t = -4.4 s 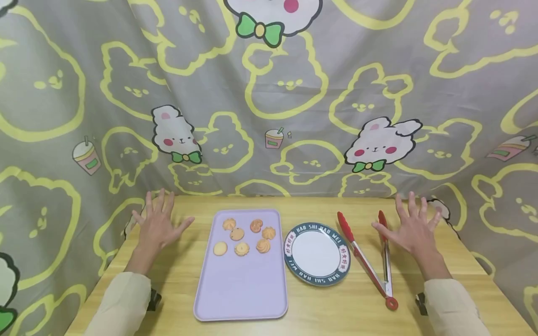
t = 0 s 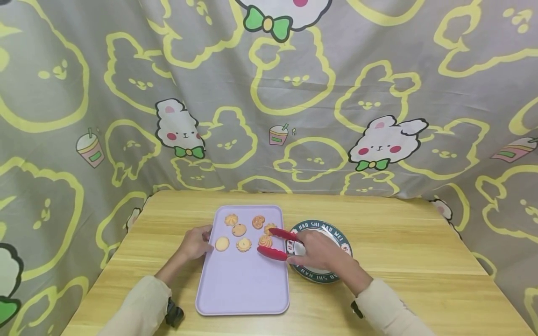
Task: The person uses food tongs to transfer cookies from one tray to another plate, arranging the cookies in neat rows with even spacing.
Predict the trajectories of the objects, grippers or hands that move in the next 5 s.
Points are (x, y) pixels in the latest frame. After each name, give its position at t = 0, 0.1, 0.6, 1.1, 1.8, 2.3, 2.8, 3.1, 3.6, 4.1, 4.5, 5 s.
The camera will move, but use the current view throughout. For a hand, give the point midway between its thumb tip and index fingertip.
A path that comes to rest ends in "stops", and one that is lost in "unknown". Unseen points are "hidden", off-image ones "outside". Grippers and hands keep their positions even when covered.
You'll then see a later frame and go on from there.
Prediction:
red-tipped metal tongs: (304, 252) (303, 252) (301, 252) (309, 250) (338, 250) (344, 252) (346, 252) (340, 246) (315, 240) (302, 238) stops
swirled golden cookie: (266, 242) (266, 242) (264, 242) (271, 238) (297, 233) (307, 236) stops
right hand: (292, 252) (290, 253) (290, 257) (298, 254) (326, 252) (334, 253) (336, 251) (329, 247) (305, 242) (292, 242) stops

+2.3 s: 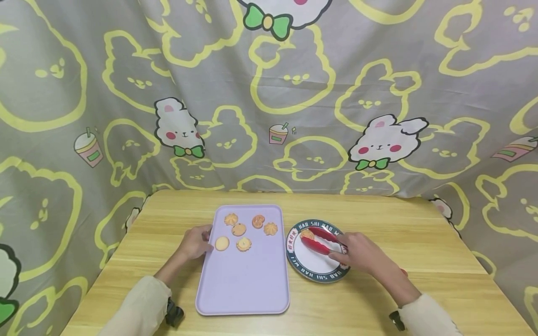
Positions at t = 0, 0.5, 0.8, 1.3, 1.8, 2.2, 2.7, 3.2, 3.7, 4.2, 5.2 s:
red-tipped metal tongs: (345, 252) (346, 251) (340, 245) (315, 240) (302, 237) (299, 237) (300, 236) (315, 237) (345, 243) (361, 250) (360, 245)
scalloped golden cookie: (271, 228) (271, 228) (271, 228) (271, 228) (271, 228) (270, 228) (270, 227) (282, 225) (306, 227) (323, 233) (324, 234)
right hand: (335, 253) (336, 251) (329, 246) (305, 242) (292, 242) (289, 242) (291, 241) (305, 241) (333, 245) (350, 253) (347, 244)

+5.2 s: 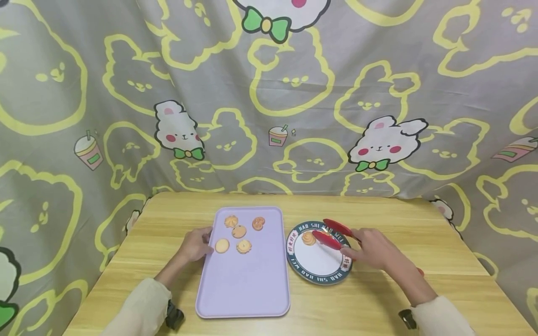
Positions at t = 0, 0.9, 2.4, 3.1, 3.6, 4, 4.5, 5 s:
red-tipped metal tongs: (361, 246) (301, 234) (290, 233) (315, 240) (337, 253) (344, 259) (343, 259) (320, 252)
brown pretzel-shaped cookie: (258, 223) (258, 223) (260, 223) (279, 228) (296, 239) (300, 247) stops
right hand: (348, 246) (292, 235) (279, 230) (304, 238) (323, 250) (328, 257) (327, 256) (303, 249)

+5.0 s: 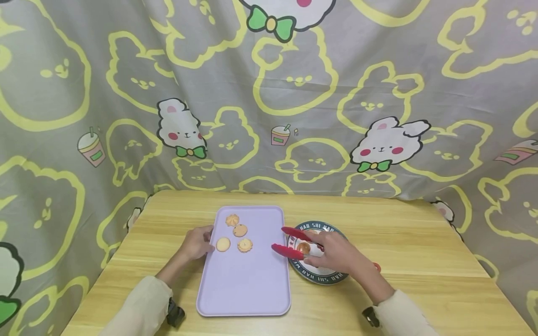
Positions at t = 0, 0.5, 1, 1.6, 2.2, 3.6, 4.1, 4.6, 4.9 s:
red-tipped metal tongs: (322, 252) (293, 252) (280, 253) (279, 253) (294, 256) (357, 265) (360, 269) (356, 264) (340, 259)
pale fluted cookie: (245, 245) (245, 245) (245, 245) (244, 245) (257, 245) (316, 246) (319, 250) stops
right hand: (305, 249) (278, 250) (265, 252) (263, 252) (279, 255) (343, 260) (346, 265) (342, 260) (324, 255)

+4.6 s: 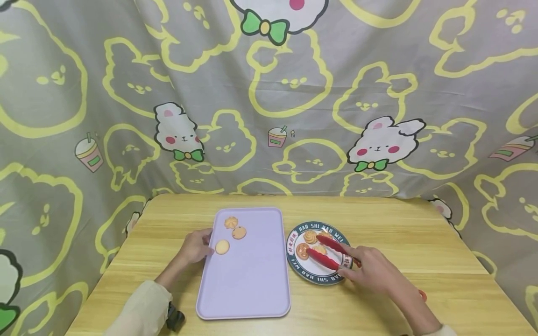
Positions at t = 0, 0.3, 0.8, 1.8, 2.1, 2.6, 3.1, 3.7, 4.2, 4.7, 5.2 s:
red-tipped metal tongs: (354, 263) (339, 259) (301, 249) (267, 241) (268, 242) (282, 243) (308, 250) (343, 255) (368, 261) (377, 267) (376, 267)
round golden-brown cookie: (239, 232) (239, 232) (239, 232) (239, 232) (240, 233) (252, 234) (274, 236) (303, 239) (326, 243) (334, 249) (335, 250)
right hand: (340, 260) (323, 255) (285, 246) (255, 239) (255, 239) (270, 241) (296, 246) (329, 251) (353, 257) (362, 261) (362, 261)

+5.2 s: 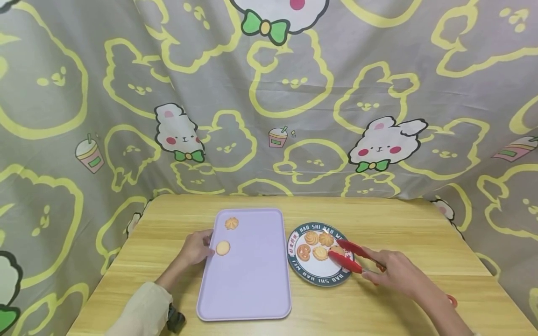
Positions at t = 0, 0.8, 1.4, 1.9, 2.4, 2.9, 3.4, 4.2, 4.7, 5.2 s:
red-tipped metal tongs: (377, 268) (347, 244) (303, 231) (275, 229) (261, 232) (258, 232) (259, 234) (283, 240) (306, 247) (331, 259)
ridged flower-shaped cookie: (232, 223) (232, 223) (232, 223) (232, 223) (232, 223) (232, 223) (231, 224) (251, 229) (272, 234) (289, 243)
right hand: (364, 263) (332, 240) (291, 228) (262, 226) (248, 228) (245, 229) (245, 230) (269, 236) (293, 244) (315, 255)

